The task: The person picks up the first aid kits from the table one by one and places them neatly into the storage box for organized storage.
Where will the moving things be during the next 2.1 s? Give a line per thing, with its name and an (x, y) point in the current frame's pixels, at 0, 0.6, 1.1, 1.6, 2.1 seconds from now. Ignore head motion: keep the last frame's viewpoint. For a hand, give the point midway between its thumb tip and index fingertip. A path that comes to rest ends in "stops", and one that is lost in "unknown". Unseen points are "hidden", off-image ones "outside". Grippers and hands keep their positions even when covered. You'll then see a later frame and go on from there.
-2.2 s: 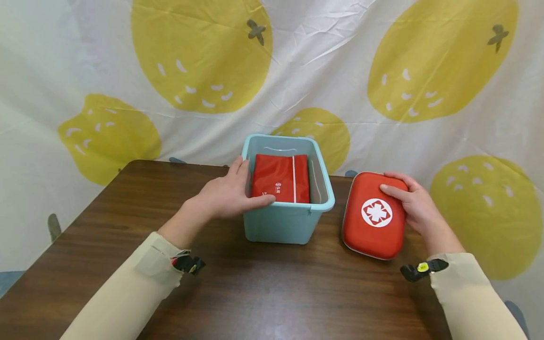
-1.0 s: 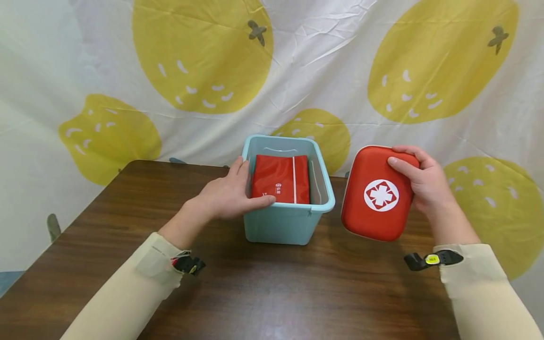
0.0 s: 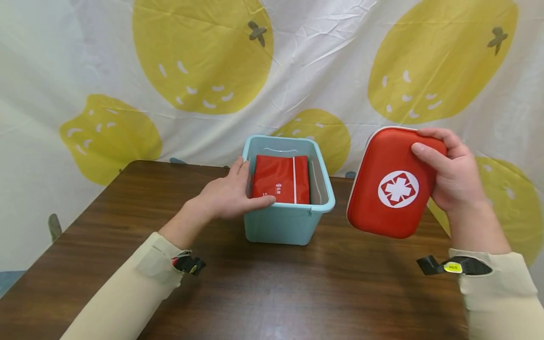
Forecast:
red hard-shell first aid case with round white emblem: (395, 182) (387, 177) (365, 162) (341, 153) (321, 136)
right hand: (411, 139) (405, 129) (381, 114) (353, 106) (335, 92)

